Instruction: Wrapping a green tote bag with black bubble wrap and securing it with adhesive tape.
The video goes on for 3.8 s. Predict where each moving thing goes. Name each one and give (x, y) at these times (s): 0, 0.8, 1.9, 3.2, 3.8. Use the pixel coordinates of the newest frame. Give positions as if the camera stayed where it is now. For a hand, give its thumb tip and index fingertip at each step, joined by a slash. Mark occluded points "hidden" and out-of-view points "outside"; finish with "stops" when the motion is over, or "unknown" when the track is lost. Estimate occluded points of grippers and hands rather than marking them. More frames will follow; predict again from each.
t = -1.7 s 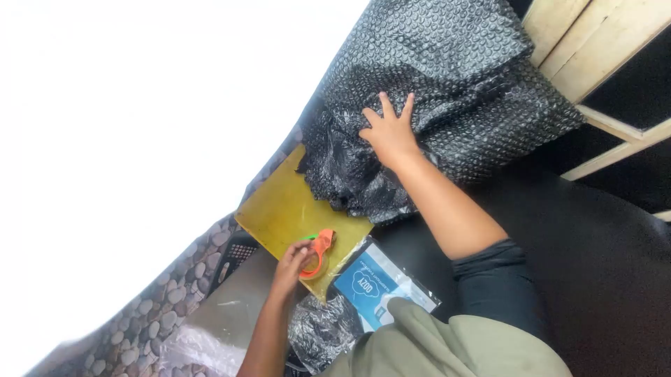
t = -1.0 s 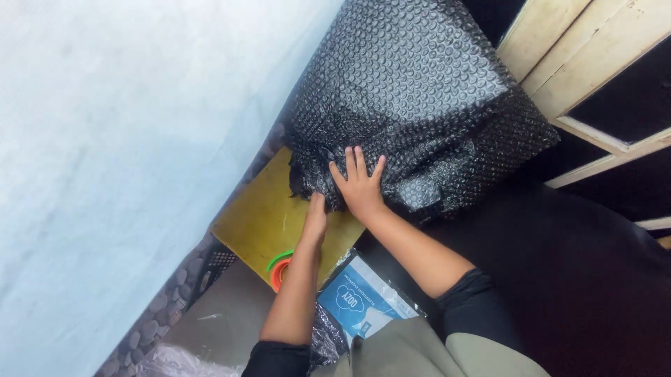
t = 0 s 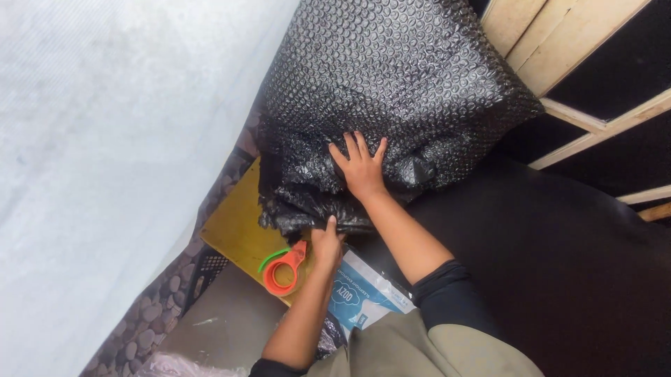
black bubble wrap sheet: (315, 214) (297, 262) (382, 308) (567, 360) (504, 325)
left hand: (334, 213)/(327, 217) (284, 302)/(293, 305) (318, 343)/(316, 323) (499, 335)/(492, 324) (357, 319)/(323, 326)
right hand: (344, 156)/(330, 146) (344, 141)/(349, 102) (496, 322)/(491, 316) outside outside

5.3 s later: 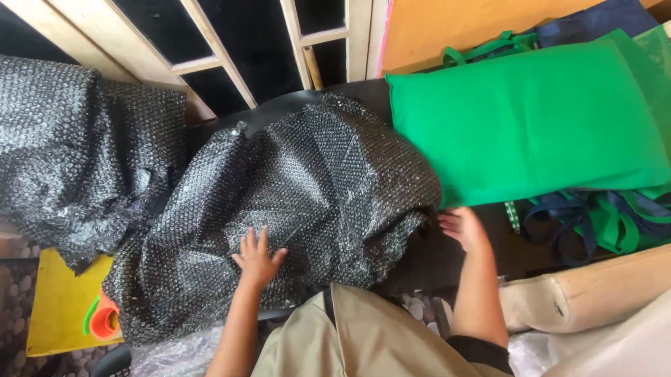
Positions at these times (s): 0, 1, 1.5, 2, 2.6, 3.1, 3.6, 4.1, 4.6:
black bubble wrap sheet: (283, 215) (276, 212) (276, 212) (276, 212) (276, 212) (426, 184) (495, 203) (479, 203) (516, 158)
filled green tote bag: (524, 124) (521, 146) (477, 176) (486, 164) (298, 209) (288, 210) (312, 214) stops
left hand: (284, 251)/(265, 228) (453, 225)/(438, 210) (371, 210)/(367, 206) (370, 198)/(356, 186) (211, 269)/(191, 267) (207, 265)/(187, 267) (235, 267)/(206, 262) (238, 265)/(208, 266) (234, 266)/(205, 268)
right hand: (449, 208)/(445, 211) (453, 192)/(449, 196) (610, 169)/(623, 166) unknown

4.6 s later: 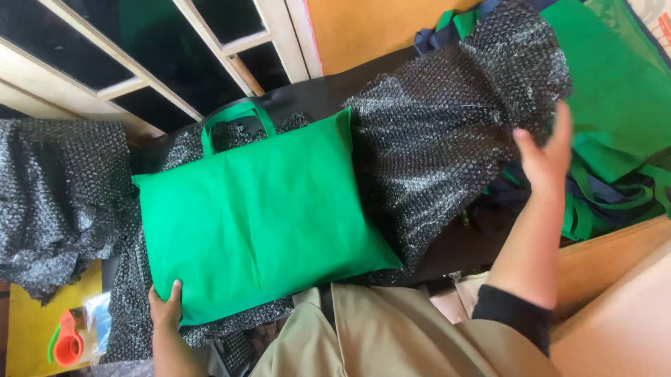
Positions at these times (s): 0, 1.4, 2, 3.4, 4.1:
black bubble wrap sheet: (435, 147) (443, 167) (443, 167) (135, 274) (164, 258)
filled green tote bag: (255, 220) (257, 218) (289, 196) (267, 210) (258, 221)
left hand: (178, 282)/(152, 286) (179, 277)/(157, 284) (191, 269)/(174, 264) (129, 310)/(133, 310) (161, 298)/(161, 279)
right hand: (521, 134)/(558, 109) (445, 199)/(480, 182) (400, 193)/(408, 204) (224, 289)/(221, 290) (210, 296)/(211, 290)

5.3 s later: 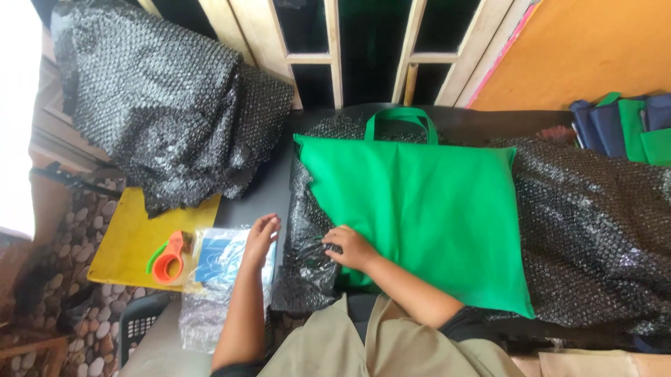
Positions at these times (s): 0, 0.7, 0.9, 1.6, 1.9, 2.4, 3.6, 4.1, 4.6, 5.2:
black bubble wrap sheet: (309, 246) (313, 226) (311, 222) (317, 217) (317, 199) (325, 180) (329, 175) (343, 178) (380, 159) (593, 196)
filled green tote bag: (419, 220) (419, 220) (419, 220) (419, 220) (419, 220) (419, 220) (415, 212) (410, 206) stops
left hand: (277, 218)/(275, 216) (301, 138)/(305, 157) (289, 132)/(288, 133) (319, 198)/(306, 184) (351, 225)/(333, 199) (348, 223)/(332, 194) (337, 235)/(330, 202) (333, 228)/(325, 199) (334, 228)/(326, 201) (344, 230)/(327, 207)
right hand: (326, 253)/(324, 243) (331, 248)/(329, 244) (332, 246)/(329, 242) (336, 240)/(337, 235) (336, 155)/(347, 161) (357, 132)/(365, 134) (495, 268)/(494, 267) (504, 246)/(497, 263) (509, 213)/(512, 205) (497, 134)/(499, 134)

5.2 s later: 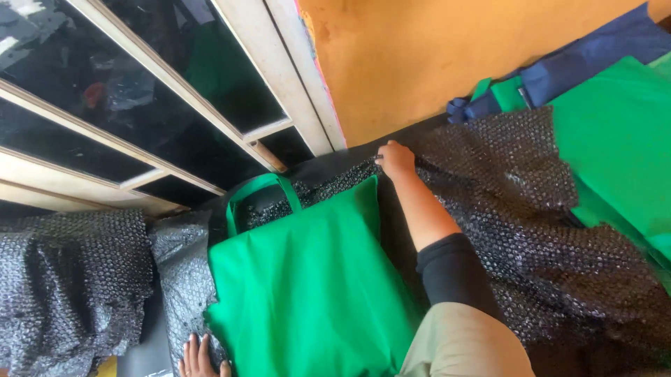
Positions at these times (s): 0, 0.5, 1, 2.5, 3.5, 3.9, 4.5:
black bubble wrap sheet: (482, 209) (494, 214) (483, 242) (271, 316) (283, 307) (271, 309) (276, 305)
left hand: (226, 357)/(204, 334) (218, 358)/(198, 335) (221, 357)/(203, 331) (237, 356)/(215, 325) (232, 356)/(211, 328) stops
right hand: (378, 162)/(382, 159) (412, 166)/(421, 140) (569, 270)/(638, 271) outside outside outside (282, 306)/(283, 286)

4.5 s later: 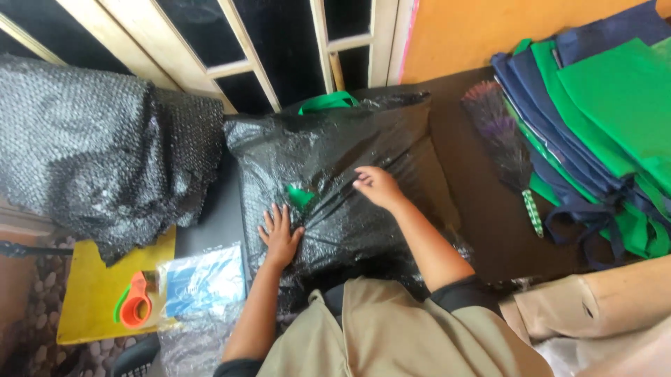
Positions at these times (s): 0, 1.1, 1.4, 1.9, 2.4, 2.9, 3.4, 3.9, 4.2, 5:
black bubble wrap sheet: (346, 188) (340, 177) (338, 175) (344, 168) (345, 178) (346, 182) (343, 186) (344, 185) (344, 184) (344, 191)
left hand: (304, 228)/(286, 205) (305, 233)/(288, 211) (309, 226)/(292, 205) (294, 216)/(290, 200) (295, 221)/(291, 188) (297, 215)/(288, 189) (302, 208)/(298, 185) (296, 204)/(290, 185) (296, 204)/(290, 184) (297, 210)/(292, 189)
right hand: (358, 183)/(358, 169) (414, 97)/(427, 96) (415, 98)/(421, 105) (315, 198)/(307, 167) (307, 181)/(302, 176) (296, 200)/(294, 191) (296, 204)/(293, 191) (314, 227)/(311, 197) (329, 262)/(321, 233) (342, 296)/(323, 263)

